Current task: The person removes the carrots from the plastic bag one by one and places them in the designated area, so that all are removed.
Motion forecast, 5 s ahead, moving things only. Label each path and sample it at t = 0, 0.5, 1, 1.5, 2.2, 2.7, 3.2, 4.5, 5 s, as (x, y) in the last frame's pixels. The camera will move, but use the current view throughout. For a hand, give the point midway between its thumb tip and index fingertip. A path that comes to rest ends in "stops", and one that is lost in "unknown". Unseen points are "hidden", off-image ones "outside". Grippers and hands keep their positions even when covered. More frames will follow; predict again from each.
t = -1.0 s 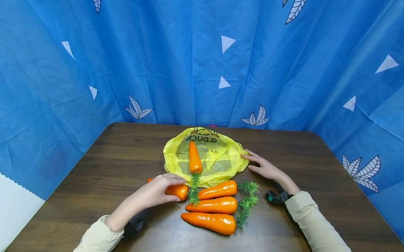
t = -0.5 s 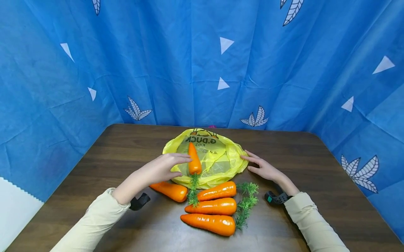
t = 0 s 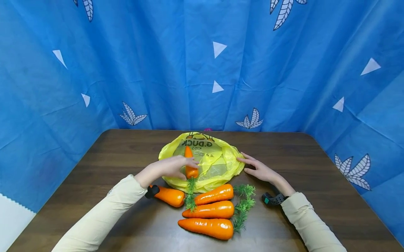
orange carrot with green leaves: (190, 164) (189, 163) (188, 165) (187, 165) (188, 163) (188, 160) (178, 158) (153, 196) (154, 202)
left hand: (191, 175) (193, 173) (195, 173) (195, 171) (195, 167) (195, 165) (185, 163) (165, 204) (167, 210)

